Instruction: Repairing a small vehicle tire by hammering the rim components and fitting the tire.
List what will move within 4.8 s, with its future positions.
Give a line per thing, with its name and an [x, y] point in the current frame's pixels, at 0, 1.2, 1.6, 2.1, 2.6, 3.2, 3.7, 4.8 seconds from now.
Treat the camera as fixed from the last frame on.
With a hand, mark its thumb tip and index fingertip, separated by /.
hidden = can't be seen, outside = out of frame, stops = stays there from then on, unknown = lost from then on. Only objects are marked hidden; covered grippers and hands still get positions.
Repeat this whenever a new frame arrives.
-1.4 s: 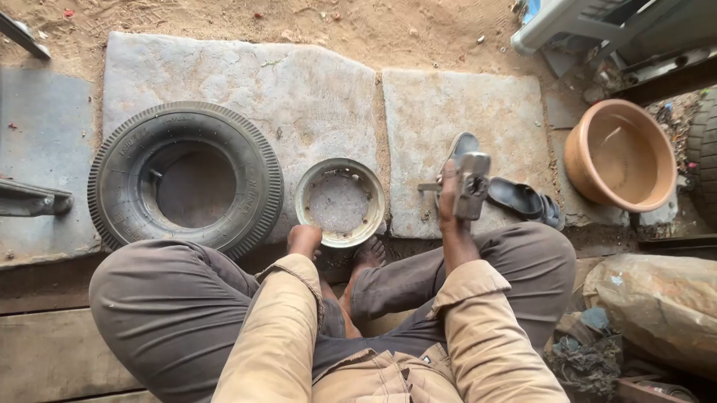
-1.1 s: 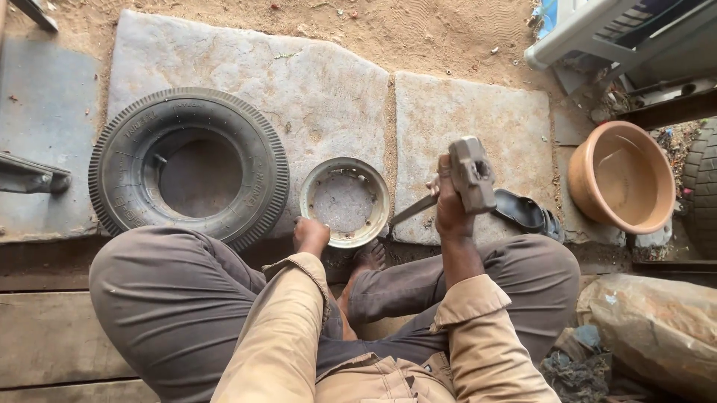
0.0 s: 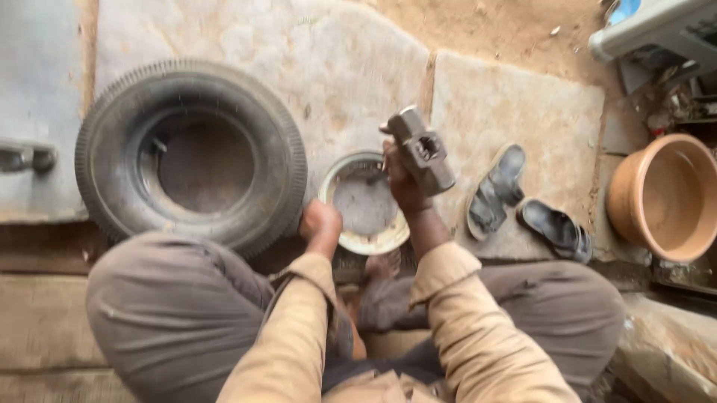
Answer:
steel sledgehammer: [418, 153] [496, 135] [427, 153] [442, 144] [487, 183] [539, 207] [554, 213] [547, 213]
metal wheel rim half: [365, 204] [366, 199] [364, 202] [364, 201] [365, 199] [367, 202] [367, 201] [379, 181]
left hand: [327, 203]/[321, 206] [329, 207]/[322, 209] [326, 208]/[321, 209] [325, 207]/[320, 210] [327, 202]/[319, 208] [331, 216]/[312, 212] [331, 218]/[305, 206] [355, 171]/[357, 174]
right hand: [388, 139]/[387, 124] [438, 132]/[425, 128] [393, 148]/[386, 143] [404, 139]/[394, 135] [450, 175]/[446, 171] [517, 182]/[523, 171] [527, 192]/[531, 181] [522, 197]/[526, 186]

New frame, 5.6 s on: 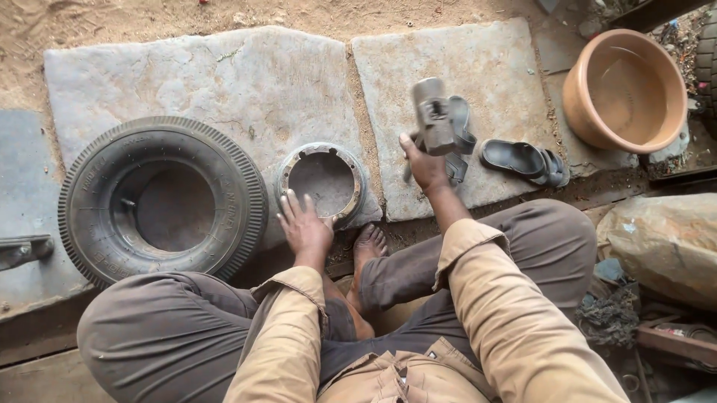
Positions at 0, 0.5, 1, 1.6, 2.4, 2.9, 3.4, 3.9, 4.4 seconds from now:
steel sledgehammer: [432, 120] [385, 156] [396, 148] [375, 146] [414, 153] [422, 143] [421, 116] [414, 118] [415, 121]
metal wheel rim half: [322, 185] [320, 184] [318, 185] [320, 182] [320, 184] [318, 180] [313, 178] [326, 167] [319, 184]
left hand: [330, 213]/[297, 189] [336, 218]/[294, 191] [335, 218]/[293, 191] [335, 216]/[303, 199] [336, 214]/[313, 209] [329, 211]/[308, 203] [318, 206]/[310, 197] [341, 194]/[339, 190] [287, 186]/[297, 198]
right hand: [404, 137]/[409, 136] [388, 175]/[395, 175] [397, 172]/[404, 171] [385, 169]/[388, 169] [419, 173]/[428, 168] [443, 154]/[446, 145] [472, 110]/[486, 100] [453, 98]/[454, 91] [449, 106]/[462, 95]

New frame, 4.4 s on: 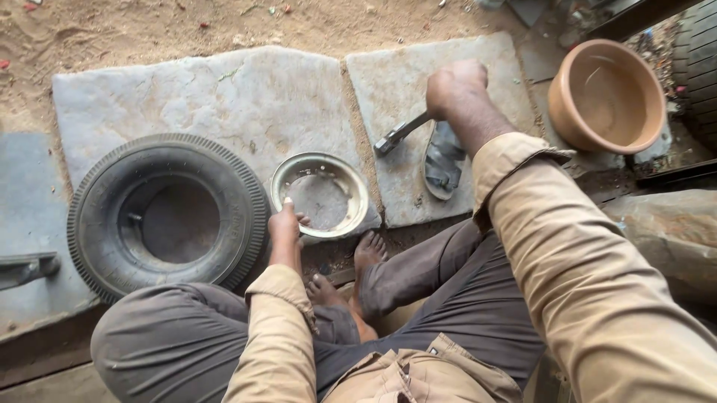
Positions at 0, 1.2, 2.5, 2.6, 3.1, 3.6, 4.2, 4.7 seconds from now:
steel sledgehammer: [406, 129] [408, 117] [411, 130] [411, 131] [411, 137] [414, 132] [424, 144] [397, 151]
left hand: [289, 198]/[299, 210] [299, 217]/[291, 230] [304, 225]/[302, 234] [304, 222]/[302, 232] [307, 190]/[295, 197] [326, 227]/[327, 211] [335, 242]/[323, 236] [341, 236]/[328, 232]
right hand: [436, 113]/[448, 102] [438, 103]/[447, 90] [442, 118]/[457, 113] [444, 120]/[460, 115] [450, 129]/[459, 121] [456, 128]/[465, 115] [469, 157]/[473, 155] [422, 177]/[437, 176]

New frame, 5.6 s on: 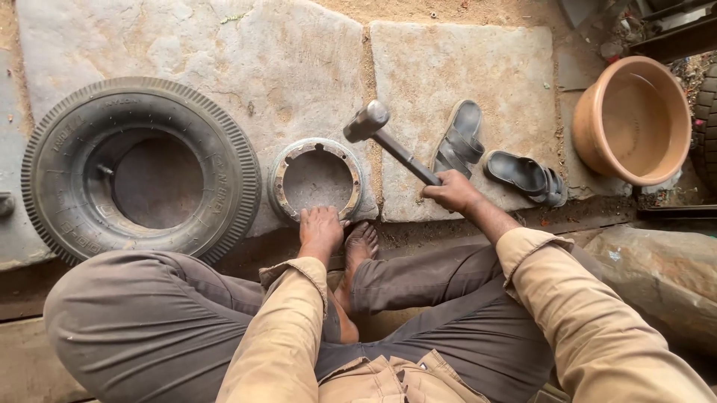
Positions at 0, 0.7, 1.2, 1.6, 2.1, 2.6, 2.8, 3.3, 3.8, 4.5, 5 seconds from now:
steel sledgehammer: [394, 149] [393, 162] [430, 157] [432, 169] [437, 169] [405, 126] [428, 104] [414, 153] [421, 109] [426, 92] [393, 137]
metal wheel rim half: [316, 181] [322, 182] [321, 185] [336, 190] [323, 199] [325, 203] [333, 205] [336, 199] stops
left hand: [347, 221]/[330, 212] [348, 221]/[332, 212] [350, 222]/[340, 211] [289, 164]/[309, 171] [288, 210]/[288, 220] [298, 219]/[297, 230] [300, 218]/[298, 232] [299, 216]/[296, 220] stops
right hand: [422, 193]/[427, 196] [421, 195]/[429, 197] [442, 182]/[462, 177] [461, 193]/[464, 189] [457, 191]/[466, 182] [435, 170]/[445, 169] [409, 159]/[423, 163] [363, 161]/[367, 162] [366, 106]/[373, 130] [372, 88]/[379, 104] [353, 135]/[359, 137]

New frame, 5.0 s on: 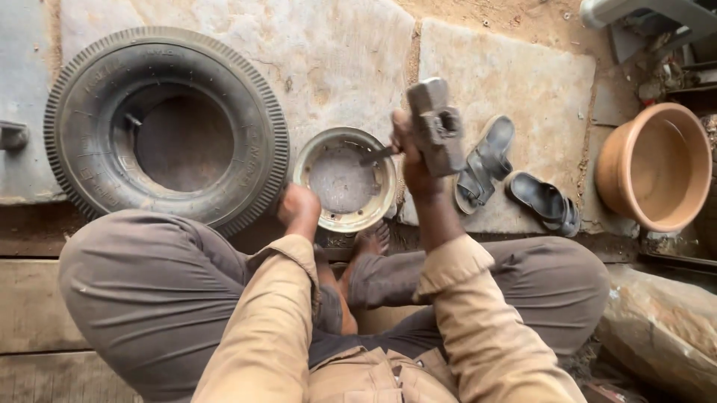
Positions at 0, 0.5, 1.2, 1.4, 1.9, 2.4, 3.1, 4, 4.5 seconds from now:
steel sledgehammer: [434, 128] [429, 142] [443, 192] [447, 186] [438, 202] [441, 212] [505, 206] [433, 199] [438, 209]
small black tire: [168, 134] [168, 134] [168, 134] [168, 134] [168, 134] [168, 134] [168, 134] [168, 134] [164, 120]
left hand: [306, 188]/[302, 192] [309, 189]/[303, 194] [311, 186]/[305, 193] [308, 188]/[300, 191] [311, 190]/[302, 195] [314, 187]/[298, 194] [319, 203]/[300, 202] [327, 146]/[299, 142] [279, 193]/[213, 142]
right hand: [393, 116]/[398, 121] [394, 126]/[396, 127] [413, 168]/[405, 167] [414, 163]/[411, 164] [404, 177]/[401, 177] [404, 181]/[398, 185] [471, 172]/[475, 174] [439, 201]/[442, 198] [371, 199]/[372, 204]

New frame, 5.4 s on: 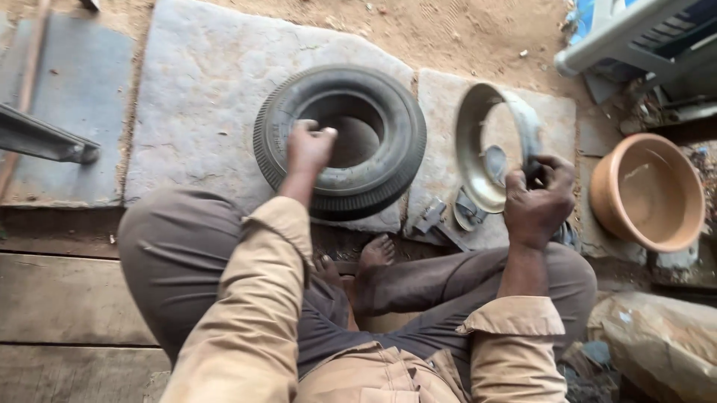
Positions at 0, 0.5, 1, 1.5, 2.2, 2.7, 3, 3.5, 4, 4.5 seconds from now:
metal wheel rim half: [497, 148] [424, 186] [432, 178] [385, 175] [379, 156] [377, 159] [376, 160] [371, 157] stops
small black tire: [339, 139] [370, 154] [355, 169] stops
left hand: [332, 130]/[314, 123] [339, 218]/[341, 169] [351, 233]/[340, 207] [327, 167]/[336, 146] [337, 146]/[332, 147] [333, 153]/[328, 152] [330, 160]/[323, 149] [324, 169]/[311, 159] stops
right hand: [526, 172]/[547, 160] [445, 181]/[459, 175] [429, 183]/[429, 160] [392, 186]/[396, 152] [418, 163]/[421, 154] [412, 161]/[419, 151] [411, 164]/[420, 151] [407, 166]/[413, 149] stops

